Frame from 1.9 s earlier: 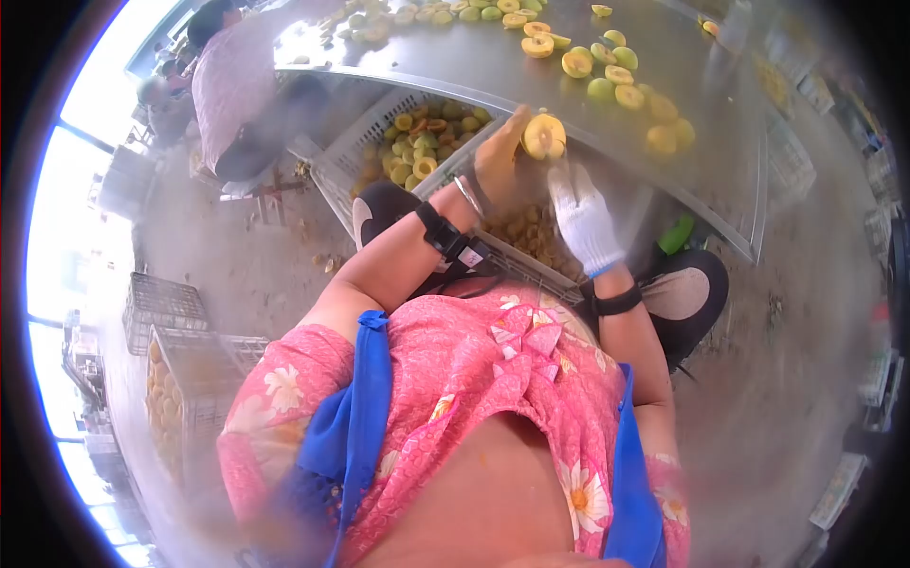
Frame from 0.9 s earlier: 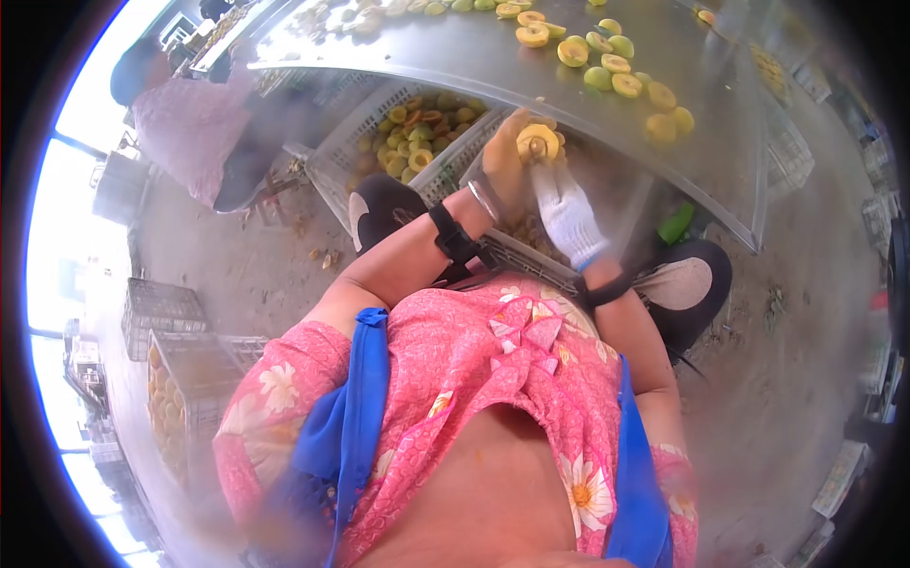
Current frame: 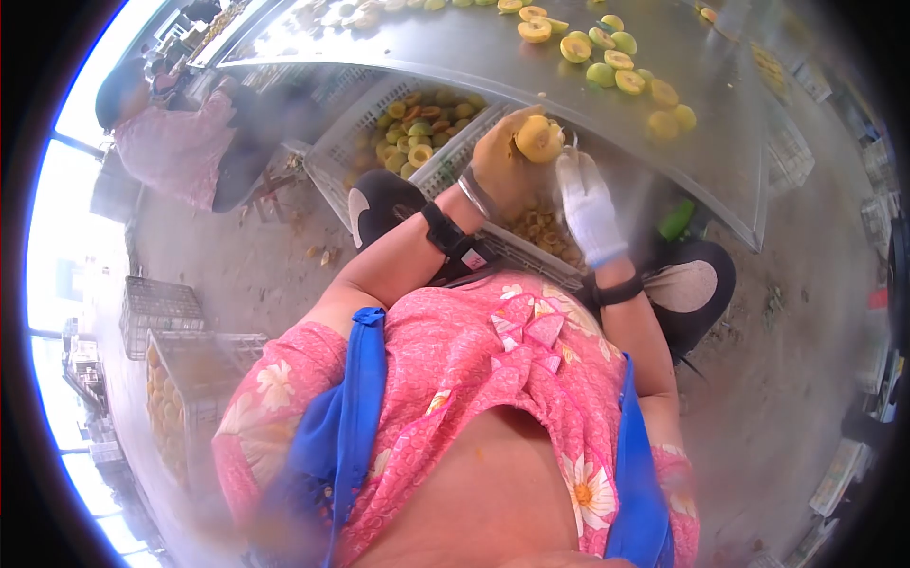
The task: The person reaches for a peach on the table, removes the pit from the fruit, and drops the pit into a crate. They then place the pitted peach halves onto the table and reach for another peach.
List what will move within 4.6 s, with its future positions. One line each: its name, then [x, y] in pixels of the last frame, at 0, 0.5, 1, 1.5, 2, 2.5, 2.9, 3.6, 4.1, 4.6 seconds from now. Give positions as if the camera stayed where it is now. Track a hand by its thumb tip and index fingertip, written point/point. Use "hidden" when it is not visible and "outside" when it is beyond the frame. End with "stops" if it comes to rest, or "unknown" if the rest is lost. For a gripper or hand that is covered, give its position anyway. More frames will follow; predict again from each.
metal pitting tool: [574, 142] [550, 150] [545, 146] [549, 163] [547, 159] [565, 135] [566, 132] [548, 144] [538, 160] [530, 172]
left hand: [548, 147]/[546, 110] [553, 143]/[550, 120] [554, 140]/[551, 117] [542, 132]/[559, 137] [525, 116]/[551, 121] [550, 162]/[563, 134] [543, 131]/[557, 129] [527, 114]/[549, 117] [522, 98]/[553, 121] [547, 108]/[563, 149]
right hand: [562, 159]/[557, 161] [543, 172]/[552, 166] [539, 175]/[547, 160] [537, 187]/[552, 180] [539, 174]/[547, 172] [553, 160]/[570, 147] [555, 160]/[568, 151] [540, 166]/[543, 162] [531, 172]/[529, 171] [534, 183]/[521, 199]

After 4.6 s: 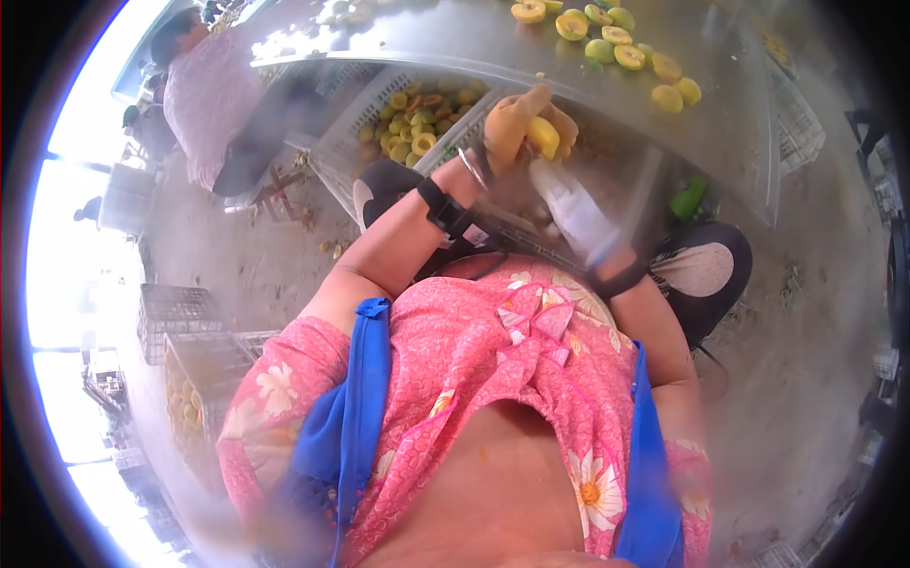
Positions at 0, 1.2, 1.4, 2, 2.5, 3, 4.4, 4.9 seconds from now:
metal pitting tool: [532, 158] [522, 163] [525, 151] [610, 138] [672, 134] [617, 146] [525, 124] hidden
yellow peach half: [542, 136] [534, 150] [531, 138] [399, 94] hidden hidden hidden hidden
yellow-green peach half: [572, 27] [572, 27] [572, 27] [572, 27] [572, 27] hidden [492, 117] [496, 123]
left hand: [545, 90]/[566, 132] [535, 103]/[557, 143] [518, 94]/[546, 108] [397, 62]/[392, 47] [519, 8]/outside [535, 36]/[533, 21] [510, 125]/[488, 79] [497, 116]/[507, 89]
right hand: [537, 169]/[524, 186] [534, 172]/[534, 205] [542, 173]/[527, 194] [594, 145]/[596, 149] [660, 142]/[649, 147] [612, 166]/[612, 165] [516, 163]/[528, 153] [496, 147]/[511, 137]

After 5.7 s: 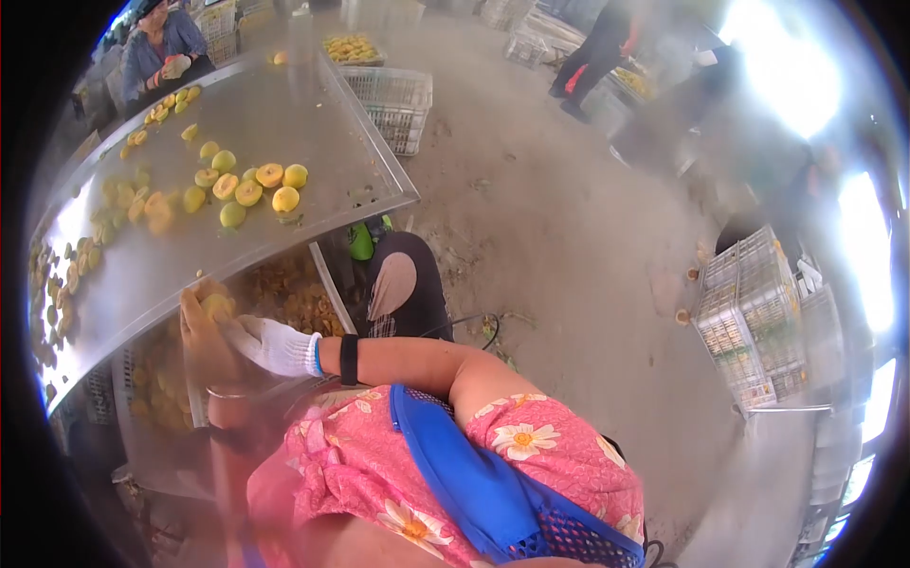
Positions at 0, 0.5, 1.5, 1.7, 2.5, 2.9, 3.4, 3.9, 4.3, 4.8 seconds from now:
metal pitting tool: hidden [229, 326] [232, 331] [231, 334] [229, 347] [226, 349] [217, 353] stops
yellow-green peach half: [216, 305] [224, 310] [221, 316] [222, 311] [229, 325] [229, 329] [216, 330] [212, 340] stops
left hand: [189, 290]/[214, 282] [188, 290]/[219, 286] [185, 294]/[214, 292] [186, 294]/[218, 293] [197, 294]/[225, 307] [194, 296]/[222, 308] [186, 301]/[212, 311] [177, 310]/[198, 326] stops
right hand: [230, 335]/[233, 338] [240, 343]/[243, 346] [235, 344]/[240, 341] [236, 347]/[239, 342] [242, 358]/[249, 361] [240, 352]/[250, 366] [226, 355]/[232, 360] [224, 357]/[238, 380] [223, 365]/[234, 379] [225, 355]/[242, 377]

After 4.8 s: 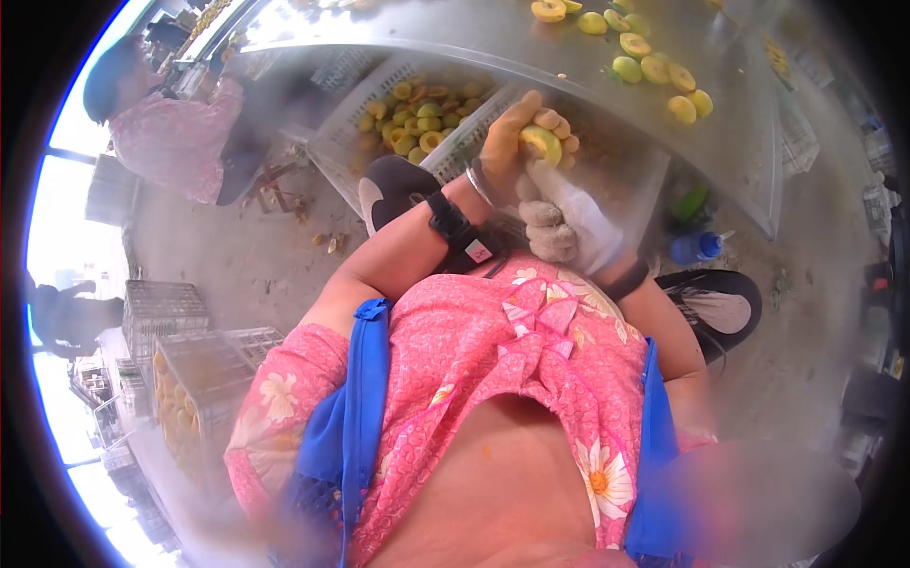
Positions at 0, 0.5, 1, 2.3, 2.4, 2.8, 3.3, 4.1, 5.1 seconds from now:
metal pitting tool: [529, 155] [533, 165] [531, 166] [575, 161] [579, 157] [578, 135] [627, 128] [692, 123] [697, 130]
yellow-green peach half: [540, 145] [546, 153] [541, 153] [441, 99] [420, 84] hidden hidden hidden hidden
left hand: [531, 92]/[542, 122] [547, 107]/[570, 147] [542, 107]/[559, 138] [418, 69]/[445, 73] [406, 59]/[424, 63] [565, 121]/[577, 126] [591, 143]/[585, 142] outside outside
right hand: [541, 164]/[538, 198] [539, 189]/[534, 206] [543, 179]/[538, 207] [573, 181]/[584, 175] [581, 177]/[591, 170] [573, 158]/[588, 144] [637, 136]/[649, 123] [704, 144]/[710, 127] [704, 146]/[710, 132]

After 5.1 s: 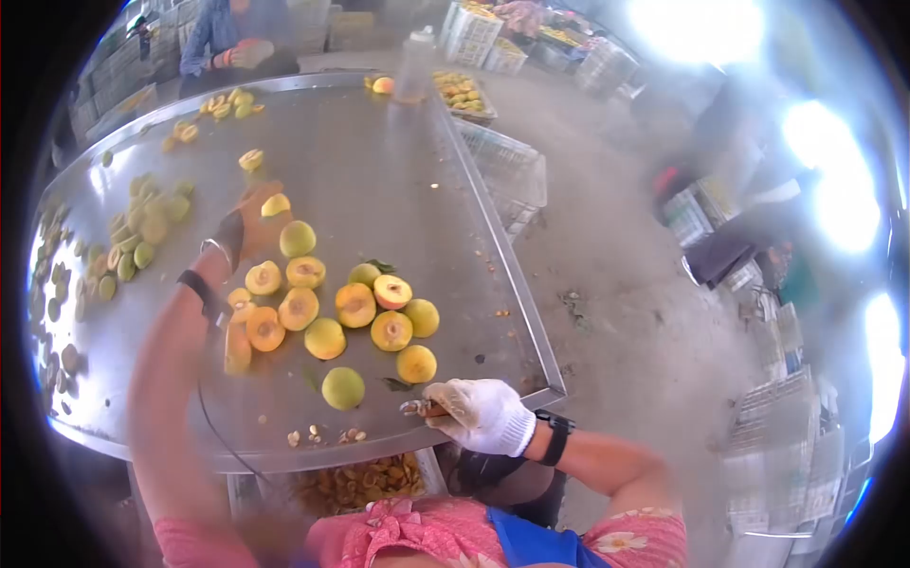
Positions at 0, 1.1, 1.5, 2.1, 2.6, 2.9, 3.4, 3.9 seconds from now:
metal pitting tool: [418, 409] hidden hidden hidden [354, 495] [346, 497] [333, 500] [335, 530]
large yellow peach half: [239, 345] [239, 345] [246, 356] [291, 408] [316, 446] [306, 430] [310, 442] [304, 443]
small yellow peach half: [274, 206] [239, 304] stops
left hand: [287, 219]/[280, 194] [210, 356]/[201, 325] [262, 415]/[232, 377] [260, 511]/[284, 480] [366, 524]/[341, 510] [308, 512]/[306, 490] [349, 533]/[312, 522] [281, 536]/[302, 513]
right hand: [435, 422]/[432, 398] [431, 418]/[430, 396] [434, 416]/[433, 395] [368, 519]/[374, 485] [351, 513]/[359, 495] [360, 528]/[360, 505] [356, 526]/[346, 507] [351, 556]/[341, 537]

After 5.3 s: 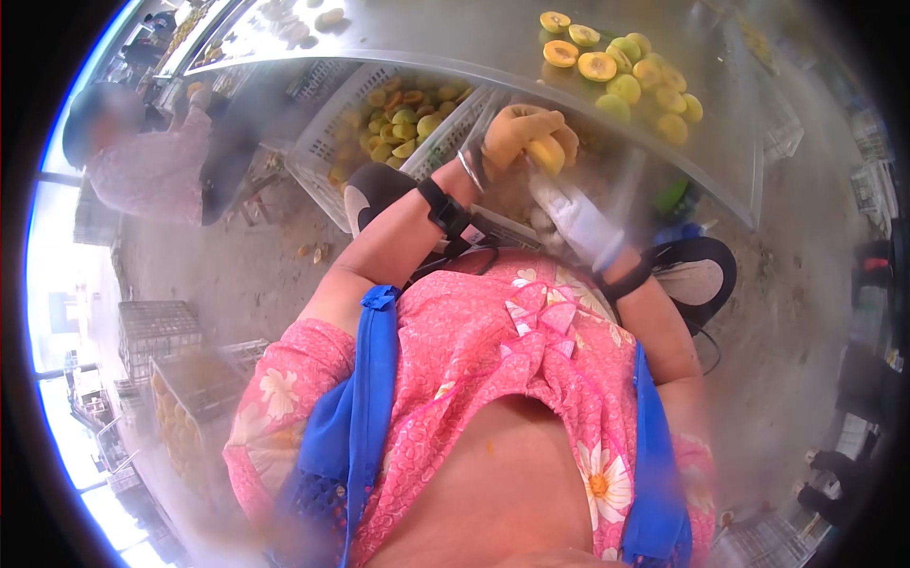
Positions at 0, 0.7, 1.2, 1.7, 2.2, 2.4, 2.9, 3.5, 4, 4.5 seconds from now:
metal pitting tool: [530, 162] [541, 137] [548, 131] [585, 151] [579, 135] [577, 129] [571, 114] [569, 121] [559, 144] [550, 141]
large yellow peach half: [545, 152] [545, 127] [548, 125] [397, 88] hidden hidden hidden hidden hidden hidden
orange peach half: [560, 53] [560, 53] [560, 53] [560, 53] [551, 60] [547, 63] [535, 74] [561, 112] [563, 128] [561, 130]
left hand: [558, 116]/[569, 145] [531, 88]/[558, 99] [528, 94]/[554, 99] [383, 63]/[389, 53] [559, 49]/[537, 32] [563, 67]/[552, 52] [514, 50]/[544, 49] [551, 91]/[570, 90] [553, 84]/[579, 117] [558, 89]/[576, 125]
right hand: [537, 180]/[531, 202] [560, 155]/[540, 175] [576, 141]/[554, 162] [597, 157]/[573, 167] [553, 213]/[563, 213] [569, 208]/[572, 206] [574, 144]/[578, 137] [566, 146]/[566, 134] [558, 174]/[551, 164] [568, 153]/[556, 176]

